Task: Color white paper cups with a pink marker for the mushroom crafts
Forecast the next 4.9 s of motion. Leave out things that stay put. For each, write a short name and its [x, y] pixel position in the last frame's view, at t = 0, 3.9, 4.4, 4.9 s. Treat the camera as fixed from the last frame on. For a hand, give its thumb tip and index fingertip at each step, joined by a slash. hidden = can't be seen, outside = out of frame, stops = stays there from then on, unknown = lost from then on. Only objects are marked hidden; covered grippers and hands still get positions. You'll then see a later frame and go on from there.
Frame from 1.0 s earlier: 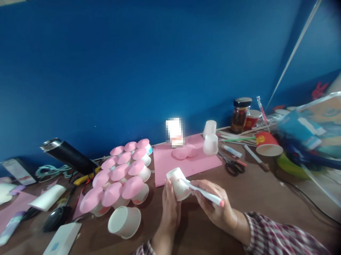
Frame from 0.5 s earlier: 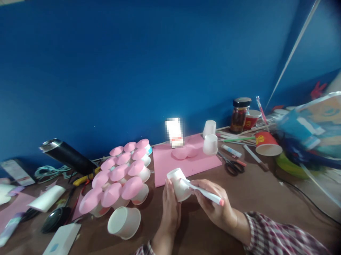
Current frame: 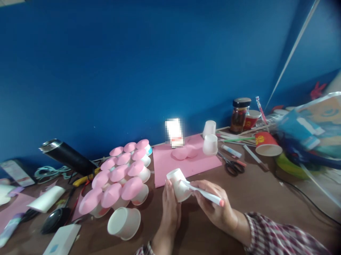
white marker with pink end: [205, 194] [200, 185] [201, 178] [201, 186]
white paper cup: [178, 185] [178, 178] [182, 174] [176, 174]
left hand: [177, 190]/[169, 178] [160, 180]/[179, 171] [179, 181]/[169, 170] [179, 181]/[175, 173]
right hand: [198, 192]/[191, 188] [194, 187]/[187, 179] [196, 182]/[191, 174] [195, 189]/[188, 180]

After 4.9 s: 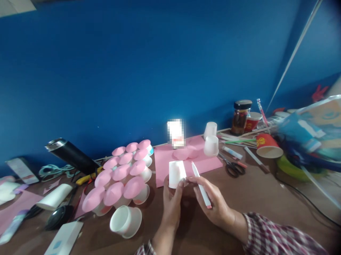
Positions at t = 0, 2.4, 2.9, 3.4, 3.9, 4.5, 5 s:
white marker with pink end: [201, 186] [112, 202] [172, 160] [228, 128] [226, 133] [218, 139] [219, 141]
white paper cup: [177, 174] [113, 221] [122, 222] stops
right hand: [196, 189]/[189, 180] [97, 249]/[97, 207] [175, 170]/[166, 156] [223, 135]/[222, 137] [223, 137]/[220, 136] [210, 141]/[214, 132] [208, 143]/[214, 134]

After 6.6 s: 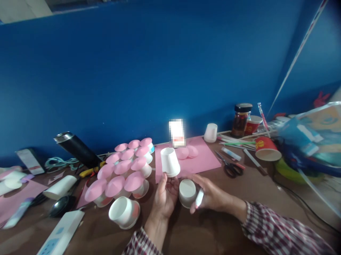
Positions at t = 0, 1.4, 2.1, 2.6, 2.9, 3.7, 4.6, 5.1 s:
white marker with pink end: [199, 198] [217, 155] [225, 157] [207, 178] [206, 179] [206, 177] [206, 176] [207, 172]
white paper cup: [188, 193] [191, 197] [190, 193] [187, 189] [185, 187] [186, 186] [185, 184] [180, 178]
white paper cup: [170, 162] [212, 152] [221, 149] stops
left hand: [167, 173]/[167, 170] [175, 179]/[179, 170] [204, 202]/[188, 174] [198, 194]/[183, 172] [196, 192]/[183, 178] [194, 191]/[185, 175] [191, 189]/[182, 175] [177, 175]/[172, 168]
right hand: [190, 215]/[181, 178] [211, 153]/[216, 141] [217, 151]/[222, 142] [196, 171]/[193, 174] [194, 172]/[192, 175] [194, 171]/[192, 176] [193, 169]/[189, 171] [194, 170]/[191, 171]

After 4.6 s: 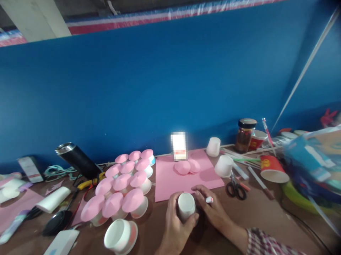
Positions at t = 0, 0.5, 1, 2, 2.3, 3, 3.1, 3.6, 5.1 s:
white marker with pink end: [209, 200] [210, 194] [209, 207] [208, 210] [213, 213] [209, 187] [205, 185] [202, 205] [210, 210]
white paper cup: [186, 206] [181, 199] [180, 196] [185, 210] [187, 211] [182, 200] [180, 198] [180, 201] [182, 201]
left hand: [193, 213]/[183, 195] [179, 197]/[174, 187] [172, 193]/[174, 186] [178, 195]/[186, 196] [174, 193]/[187, 192] [174, 194]/[181, 192] [173, 195]/[181, 193] [172, 194]/[185, 194] [174, 193]/[185, 193]
right hand: [196, 191]/[192, 191] [196, 191]/[194, 191] [194, 200]/[188, 196] [194, 202]/[187, 191] [196, 204]/[190, 186] [198, 191]/[196, 188] [201, 189]/[195, 189] [192, 233]/[191, 201] [201, 210]/[198, 206]

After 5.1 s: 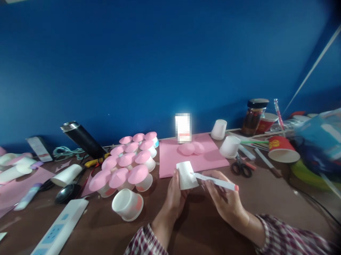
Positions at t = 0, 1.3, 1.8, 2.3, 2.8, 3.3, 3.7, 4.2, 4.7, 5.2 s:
left hand: [178, 168]/[189, 169] [176, 168]/[189, 170] [178, 167]/[188, 169] [174, 167]/[188, 167] [169, 168]/[189, 163] [179, 168]/[187, 169] stops

